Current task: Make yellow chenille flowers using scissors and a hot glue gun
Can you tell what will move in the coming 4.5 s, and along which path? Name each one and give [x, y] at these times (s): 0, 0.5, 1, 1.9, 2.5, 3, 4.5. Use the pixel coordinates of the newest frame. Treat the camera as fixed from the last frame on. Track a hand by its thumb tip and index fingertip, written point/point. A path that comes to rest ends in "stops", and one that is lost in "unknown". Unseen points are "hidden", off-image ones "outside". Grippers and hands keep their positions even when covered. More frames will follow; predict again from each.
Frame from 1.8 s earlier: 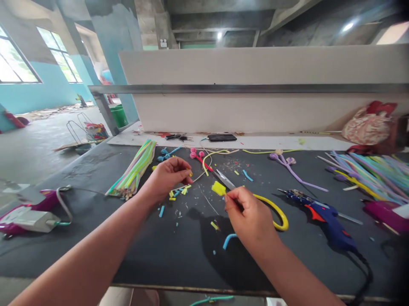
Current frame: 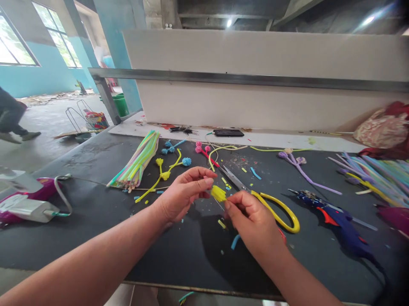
yellow chenille flower with stem: [219, 195] [219, 200] [219, 203] [219, 205] [220, 205] stops
left hand: [212, 181]/[215, 177] [221, 212]/[224, 190] [223, 213]/[223, 202] [222, 213]/[225, 204] [220, 212]/[224, 199] [221, 209]/[227, 194] [221, 196]/[219, 196]
right hand: [226, 203]/[228, 210] [227, 206]/[234, 214] [226, 203]/[224, 199] [224, 205]/[224, 203] [225, 204]/[227, 204] [224, 203]/[228, 195] [223, 207]/[224, 203]

